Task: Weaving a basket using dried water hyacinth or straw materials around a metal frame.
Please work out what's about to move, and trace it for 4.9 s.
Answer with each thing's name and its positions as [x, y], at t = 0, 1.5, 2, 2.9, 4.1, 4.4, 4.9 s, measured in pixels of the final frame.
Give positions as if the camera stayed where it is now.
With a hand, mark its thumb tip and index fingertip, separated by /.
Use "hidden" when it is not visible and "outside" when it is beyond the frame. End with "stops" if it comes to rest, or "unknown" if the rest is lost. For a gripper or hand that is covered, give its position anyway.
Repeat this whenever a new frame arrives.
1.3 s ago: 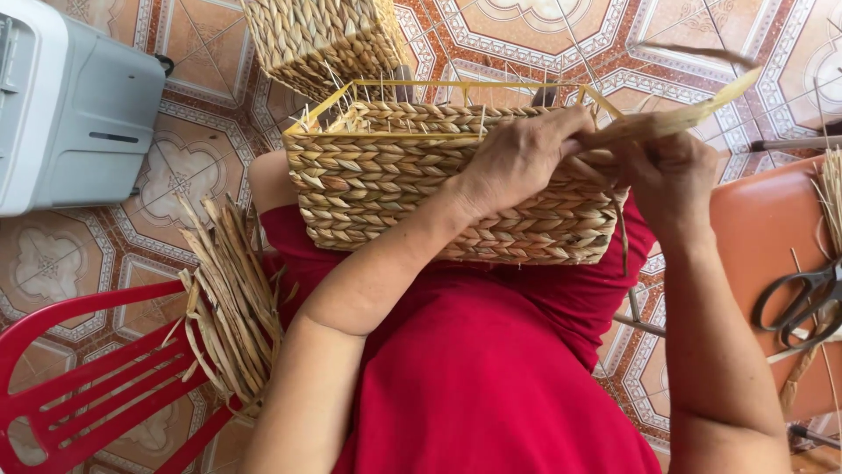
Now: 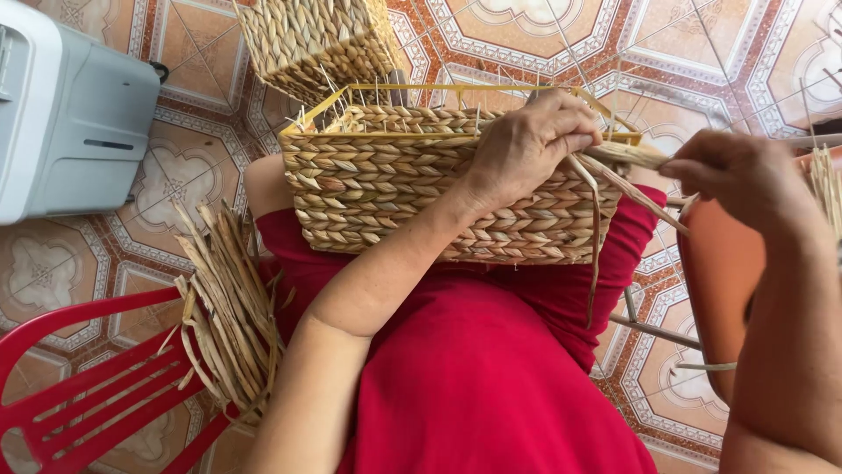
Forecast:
long dried water hyacinth strand: [631, 155] [671, 152] [724, 118] [637, 225] [746, 164] [722, 184] [713, 181]
short dried water hyacinth strand: [634, 195] [681, 238] [680, 209] [678, 161] [690, 224] [672, 220] [663, 213]
left hand: [594, 142]/[598, 135] [600, 133]/[608, 127] [618, 129]/[617, 128] [623, 146]/[618, 139] [619, 184]/[636, 169] [610, 184]/[628, 168] [600, 168]/[619, 154]
right hand: [669, 172]/[676, 166] [621, 140]/[623, 124] [637, 155]/[663, 139] [661, 224]/[677, 204] [694, 155]/[705, 144] [625, 158]/[640, 143] [637, 144]/[632, 136]

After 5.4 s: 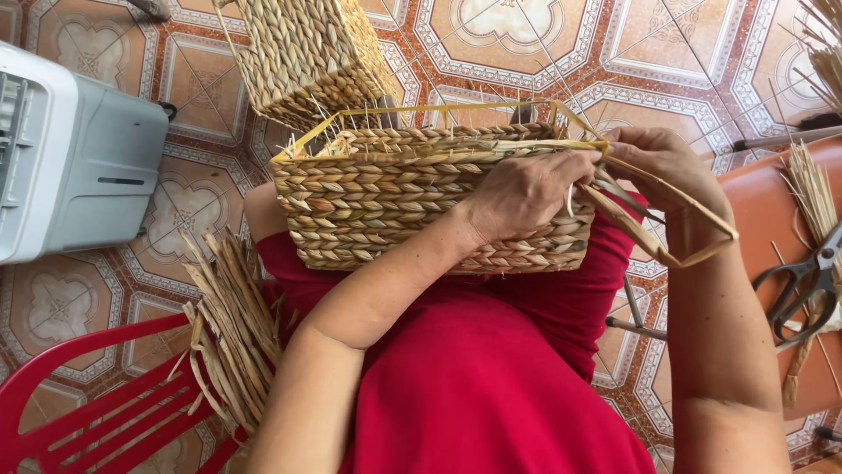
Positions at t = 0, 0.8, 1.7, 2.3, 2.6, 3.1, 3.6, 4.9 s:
long dried water hyacinth strand: [678, 195] [653, 134] [626, 135] [656, 159] [616, 156] [614, 119] [653, 138] hidden
short dried water hyacinth strand: [625, 221] [620, 205] [626, 215] [630, 214] [634, 216] [638, 168] [657, 182] hidden
left hand: [572, 179]/[586, 163] [587, 216]/[579, 177] [582, 192]/[577, 158] [580, 191]/[577, 157] [584, 188]/[578, 159] [571, 164]/[577, 126] [580, 150]/[578, 139] [615, 120]/[605, 97]
right hand: [615, 142]/[603, 148] [696, 122]/[703, 127] [689, 118]/[680, 84] [766, 124]/[792, 102] [611, 158]/[614, 130] [634, 120]/[645, 128] [686, 133]/[664, 131] [613, 118]/[614, 118]

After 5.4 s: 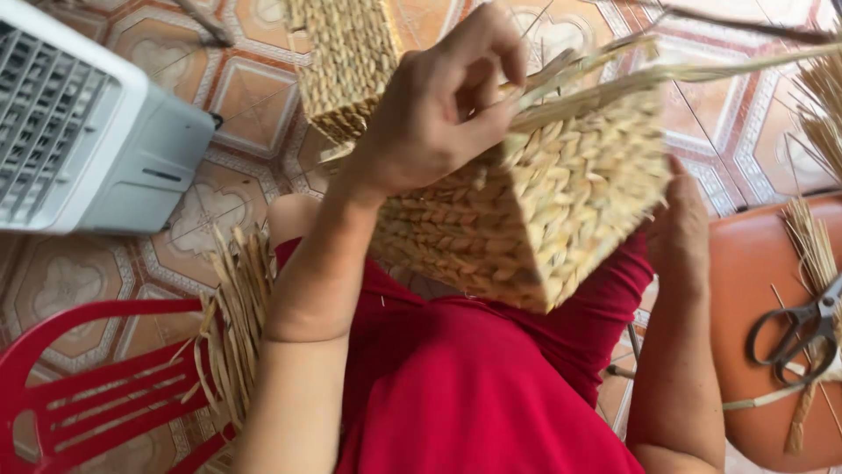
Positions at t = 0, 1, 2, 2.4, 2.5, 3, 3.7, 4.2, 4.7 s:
woven basket with yellow metal frame: [513, 191] [411, 278] [385, 284] [389, 280] [391, 279] [388, 282] [382, 284] [388, 268] [392, 274]
long dried water hyacinth strand: [684, 72] [478, 363] [430, 415] [409, 424] [382, 335] [422, 267] [431, 272] [469, 292] [424, 311]
short dried water hyacinth strand: [592, 63] [385, 286] [360, 296] [381, 296] [382, 296] [382, 305] [382, 319] hidden hidden
left hand: [503, 94]/[498, 80] [347, 281]/[336, 278] [344, 292]/[335, 281] [332, 277]/[326, 274] [332, 277]/[328, 272] [351, 285]/[331, 279] [350, 284]/[338, 276] [359, 277]/[344, 266] [376, 297]/[365, 289]
right hand: [674, 177]/[662, 156] [582, 303]/[596, 285] [377, 304]/[362, 283] [391, 374]/[368, 366] [405, 368]/[387, 364] [371, 276]/[360, 260] [481, 273]/[506, 266] [397, 292]/[400, 290] [410, 264]/[399, 264]

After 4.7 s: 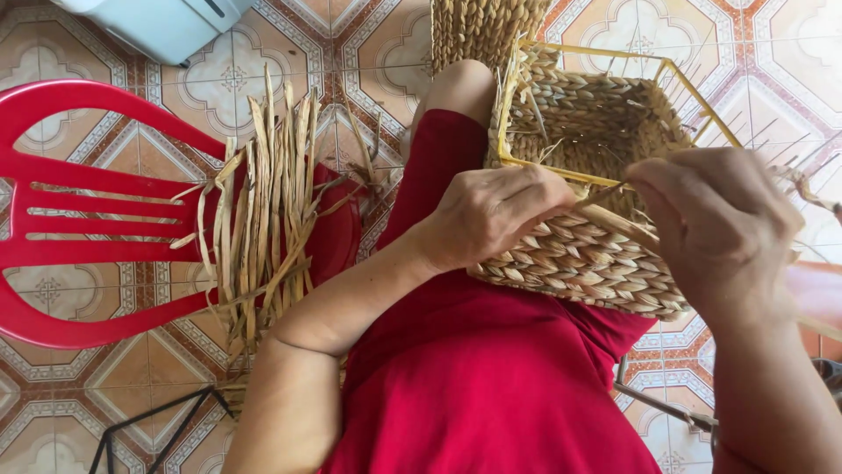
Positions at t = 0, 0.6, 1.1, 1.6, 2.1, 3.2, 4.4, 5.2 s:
long dried water hyacinth strand: [631, 230] [626, 208] [675, 212] [693, 208] [702, 230] [593, 260] [589, 271] [582, 305]
left hand: [563, 203]/[565, 188] [556, 209]/[560, 199] [564, 205]/[560, 193] [563, 186]/[564, 152] [614, 162]/[625, 145] [592, 159]/[611, 115] [564, 182]/[550, 174] [546, 179]/[552, 182]
right hand: [635, 178]/[638, 172] [598, 175]/[582, 165] [587, 170]/[567, 165] [649, 170]/[649, 163] [653, 187]/[637, 194] [643, 197]/[641, 205] [601, 197]/[610, 191] [573, 213]/[569, 193]

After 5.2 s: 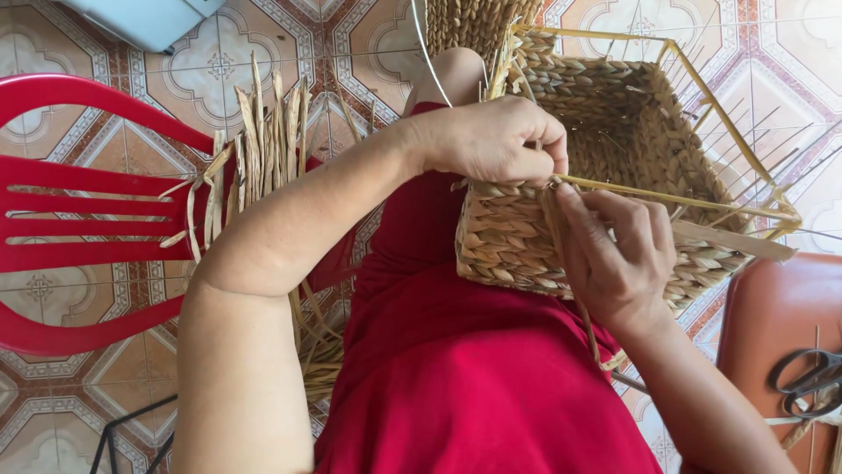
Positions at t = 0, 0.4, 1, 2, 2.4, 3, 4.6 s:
long dried water hyacinth strand: [581, 303] [599, 345] [574, 280] [569, 164] [561, 125] [577, 111] hidden
left hand: [546, 172]/[552, 175] [534, 143]/[555, 179] [550, 184]/[561, 181] [526, 153]/[529, 139] [519, 199]/[529, 192] [536, 190]/[566, 157] [538, 199]/[567, 168]
right hand: [573, 207]/[569, 188] [562, 235]/[551, 194] [591, 226]/[592, 204] [575, 157]/[580, 154] [577, 143]/[562, 52] [547, 30]/outside unknown

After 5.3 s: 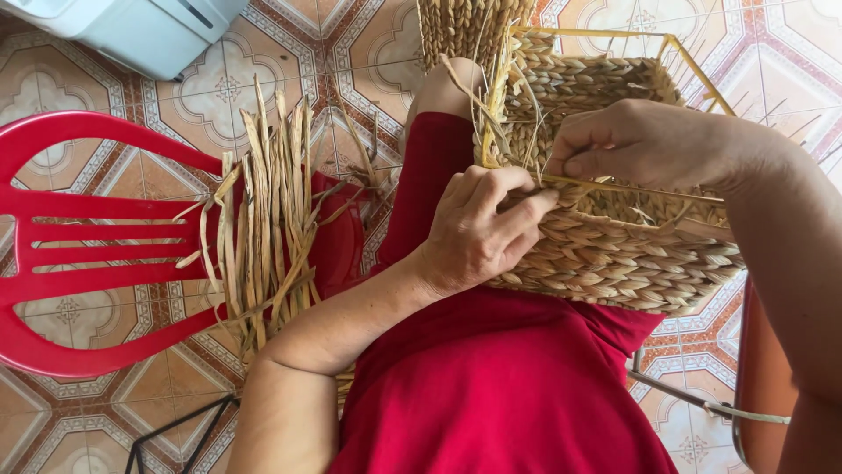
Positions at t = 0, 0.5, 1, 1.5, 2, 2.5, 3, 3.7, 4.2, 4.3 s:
woven basket with yellow metal frame: [612, 178] [615, 174] [609, 170] [625, 176] [611, 179] [619, 181] [613, 186] [616, 183] [623, 197] [626, 199]
long dried water hyacinth strand: [526, 165] [505, 122] [510, 252] [545, 351] [382, 284] [709, 65] [690, 91] [692, 110] stops
left hand: [541, 210]/[553, 194] [555, 177]/[547, 180] [453, 305]/[424, 302] [563, 245]/[597, 228] [508, 260]/[515, 245] [645, 7]/[642, 12] [598, 172]/[589, 148] [537, 179]/[517, 121] [552, 162]/[544, 159] [552, 154]/[545, 152]
right hand: [564, 172]/[550, 169] [569, 174]/[553, 170] [575, 156]/[566, 146] [572, 206]/[583, 137] [569, 188]/[574, 162] [617, 109]/[613, 103] [723, 39]/[715, 47] outside/[802, 101] outside [833, 363]/outside

